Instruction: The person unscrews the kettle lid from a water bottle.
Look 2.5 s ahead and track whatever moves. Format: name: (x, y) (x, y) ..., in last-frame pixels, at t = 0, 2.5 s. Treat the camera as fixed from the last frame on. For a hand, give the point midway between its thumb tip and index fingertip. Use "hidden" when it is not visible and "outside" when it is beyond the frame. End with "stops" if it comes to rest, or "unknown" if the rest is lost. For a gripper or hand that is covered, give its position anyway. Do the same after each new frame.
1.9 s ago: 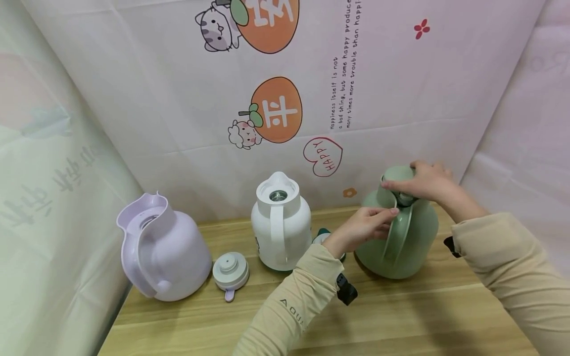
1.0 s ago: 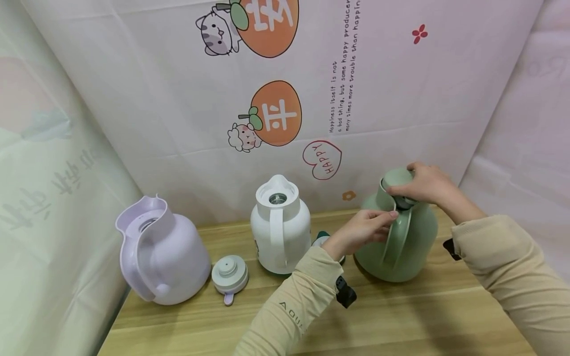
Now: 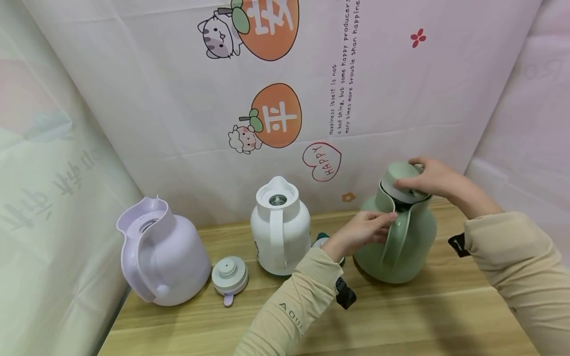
light green kettle lid: (405, 182) (463, 238)
right hand: (409, 170) (474, 226)

